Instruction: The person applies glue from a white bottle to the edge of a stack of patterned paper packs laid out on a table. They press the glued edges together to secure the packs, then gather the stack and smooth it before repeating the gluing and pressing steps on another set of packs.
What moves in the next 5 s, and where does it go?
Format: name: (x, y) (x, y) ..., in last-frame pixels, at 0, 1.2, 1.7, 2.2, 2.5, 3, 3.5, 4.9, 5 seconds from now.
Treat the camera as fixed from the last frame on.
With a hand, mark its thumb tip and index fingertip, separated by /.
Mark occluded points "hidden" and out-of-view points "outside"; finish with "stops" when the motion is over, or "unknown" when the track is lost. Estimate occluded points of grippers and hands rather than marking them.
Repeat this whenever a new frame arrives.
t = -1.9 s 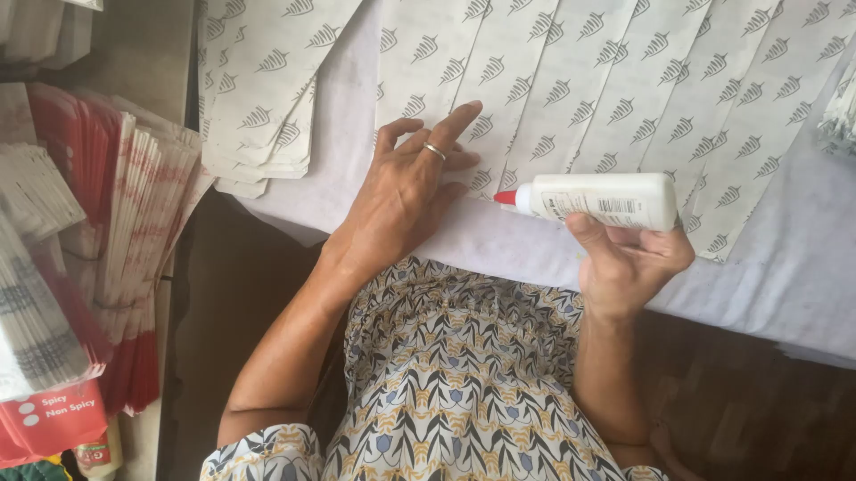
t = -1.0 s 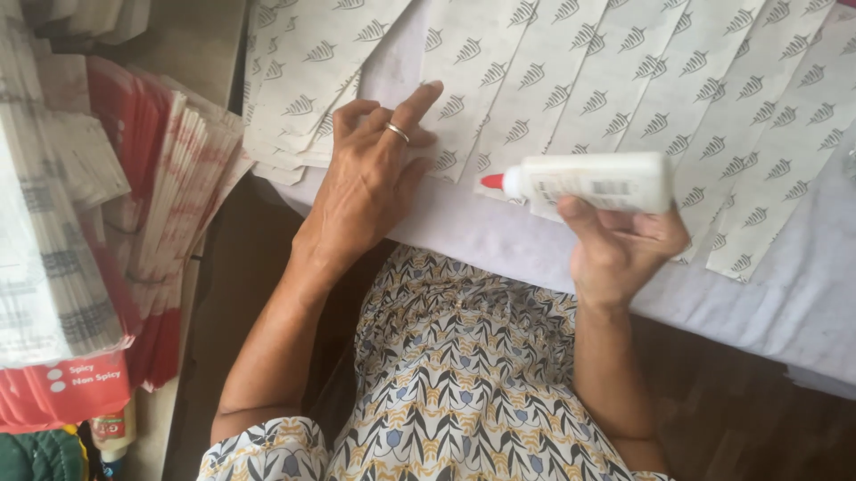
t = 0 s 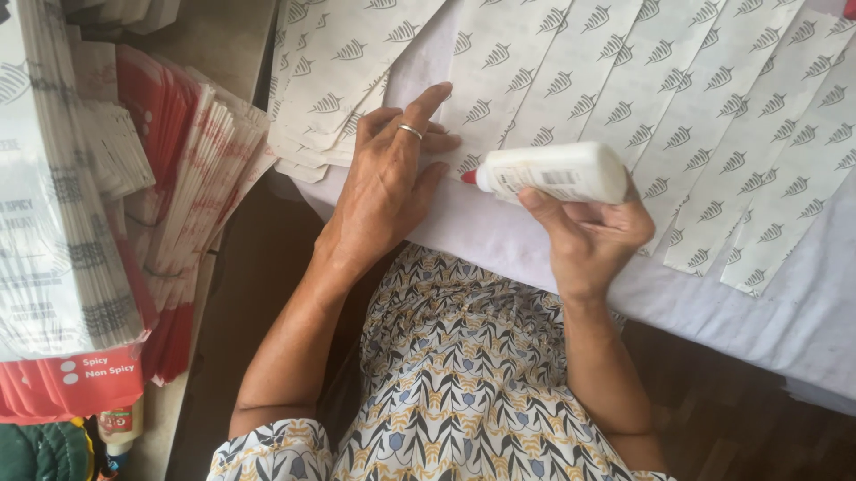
white glue bottle with red cap: (551, 175) outside outside stops
left hand: (439, 168)/(443, 92) (698, 261)/(756, 255) (745, 265)/(767, 254) (739, 262)/(728, 260) (723, 255)/(716, 250) (720, 254)/(739, 243) (718, 260)/(735, 240) (671, 248)/(667, 247) (669, 244)/(661, 245)
right hand: (530, 187)/(568, 162) outside (776, 282)/(786, 275) (775, 272)/(772, 273) (774, 269)/(779, 278) (770, 262)/(798, 269) (774, 268)/(793, 270) (715, 259)/(713, 259) (717, 254)/(717, 259)

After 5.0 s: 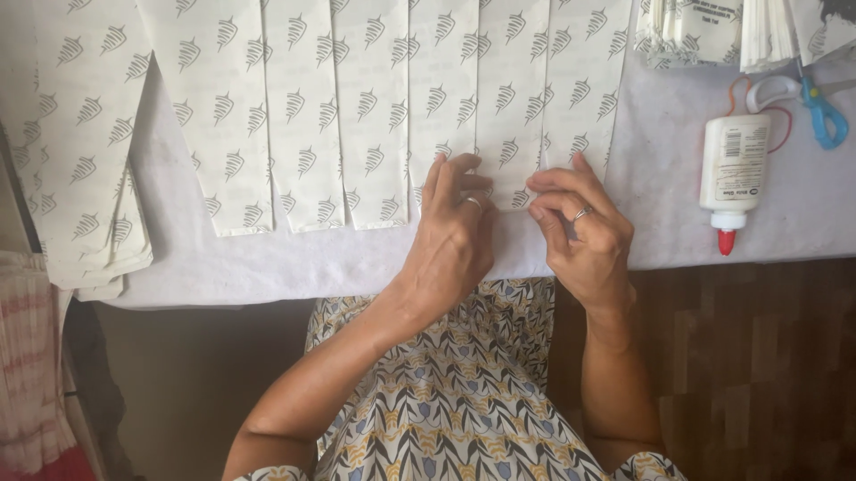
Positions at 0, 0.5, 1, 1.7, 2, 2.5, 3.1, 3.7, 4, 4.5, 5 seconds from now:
left hand: (489, 207)/(486, 210) (482, 208)/(485, 201) (493, 197)/(491, 190) (417, 223)/(440, 208) (416, 225)/(420, 213) (417, 214)/(418, 216) (415, 211)/(413, 200) (403, 216)/(420, 200) (402, 221)/(429, 203) (351, 237)/(349, 221) (346, 222)/(351, 223)
right hand: (528, 200)/(532, 204) (506, 200)/(532, 181) (523, 195)/(530, 191) (506, 206)/(501, 196) (462, 219)/(455, 205) (463, 211)/(461, 211) (437, 202)/(456, 196) (457, 202)/(468, 207) (455, 199)/(458, 201) (383, 231)/(381, 215) (391, 218)/(393, 219)

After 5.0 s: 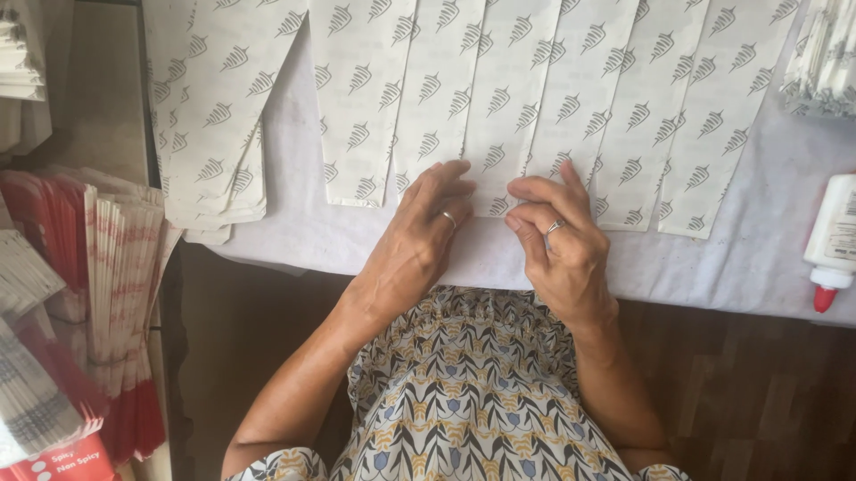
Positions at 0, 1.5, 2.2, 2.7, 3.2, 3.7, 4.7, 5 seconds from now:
left hand: (466, 210)/(468, 212) (404, 219)/(417, 204) (392, 215)/(402, 212) (401, 210)/(401, 205) (397, 203)/(401, 204) (401, 202)/(397, 202) (398, 194)/(385, 183) (391, 203)/(392, 189)
right hand: (508, 214)/(510, 215) (466, 219)/(460, 207) (434, 213)/(436, 209) (440, 208)/(443, 207) (439, 204)/(444, 206) (436, 195)/(444, 204) (428, 194)/(436, 199) (437, 199)/(436, 199)

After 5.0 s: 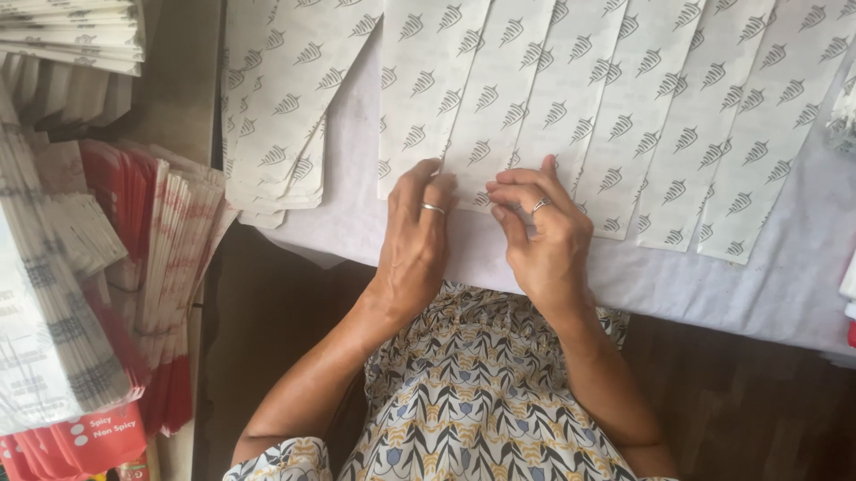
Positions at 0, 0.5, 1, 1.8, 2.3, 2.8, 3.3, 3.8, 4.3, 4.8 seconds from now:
stack of patterned paper packs with folded ends: (583, 107) (583, 107) (583, 107) (583, 107) (583, 107) (583, 107) (583, 107) (583, 107) (596, 99) (569, 96)
left hand: (447, 200)/(451, 187) (386, 201)/(384, 189) (380, 193)/(378, 197) (380, 181)/(364, 161) (393, 180)/(374, 166) (385, 177)/(378, 167) (439, 273)/(446, 252) (399, 266)/(430, 255) (487, 137)/(468, 58) (540, 93)/(482, 46)
right hand: (493, 200)/(495, 199) (417, 207)/(419, 194) (420, 197)/(424, 200) (410, 185)/(418, 179) (424, 189)/(430, 187) (436, 190)/(436, 184) (502, 284)/(503, 268) (595, 297)/(574, 296) (712, 205)/(803, 153) (650, 176)/(718, 135)

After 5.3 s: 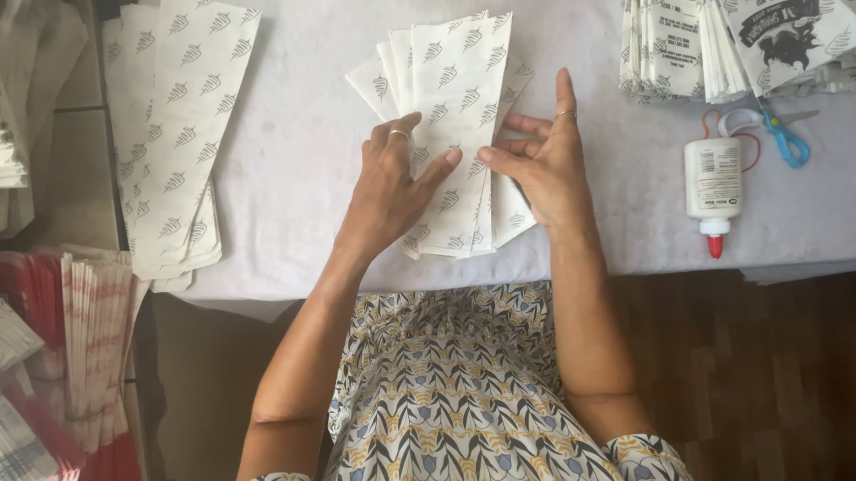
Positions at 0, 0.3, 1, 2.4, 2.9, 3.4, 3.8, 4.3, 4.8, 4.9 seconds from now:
stack of patterned paper packs with folded ends: (447, 134) (441, 146) (487, 106) (502, 156) (511, 143) (517, 141) (505, 187) (509, 200) stops
left hand: (456, 156)/(415, 118) (445, 171)/(390, 126) (430, 110)/(444, 107) (480, 144)/(478, 123) (476, 142)/(463, 118) (531, 172)/(512, 131) (411, 168)/(368, 121) (456, 194)/(438, 141) stops
right hand: (483, 153)/(566, 73) (479, 163)/(549, 92) (507, 117)/outside (561, 276)/(577, 218) (599, 213)/(602, 215) (545, 223)/(621, 198) (577, 216)/(606, 201) (621, 230)/(664, 192) (649, 201)/(650, 201) (648, 201)/(649, 200)

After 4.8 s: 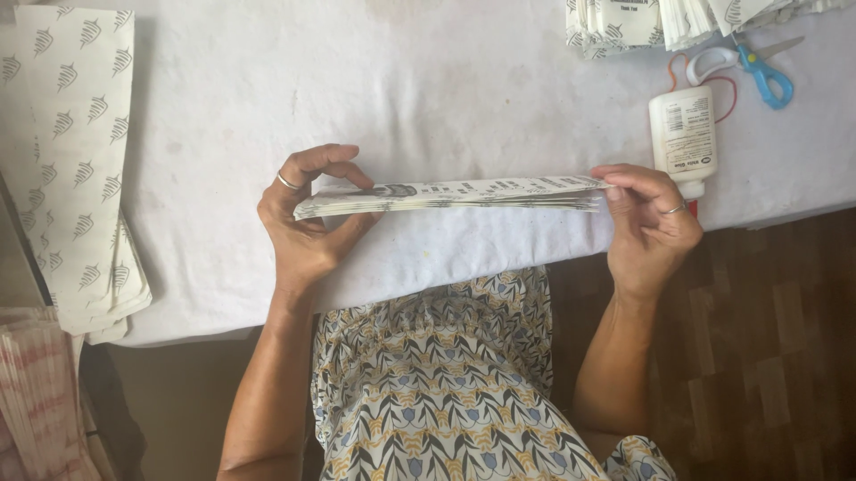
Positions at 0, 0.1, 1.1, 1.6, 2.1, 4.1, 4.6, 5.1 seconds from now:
stack of patterned paper packs with folded ends: (452, 195) (452, 194) (450, 201) (448, 201) (451, 203) (650, 182) hidden hidden
pile of patterned paper packs with rounded flaps: (72, 163) (72, 163) (72, 163) (72, 163) (72, 163) (72, 163) (77, 159) (230, 132)
left hand: (388, 205)/(353, 152) (387, 206)/(352, 153) (380, 193)/(354, 151) (383, 200)/(351, 152) (387, 207)/(359, 153) (156, 154)/(162, 155) (80, 179)/(54, 146) (332, 166)/(261, 136)
right hand: (607, 179)/(608, 179) (607, 179)/(608, 179) (596, 192)/(597, 186) (596, 202)/(586, 178) (554, 216)/(592, 164) (775, 187)/(780, 193) unknown

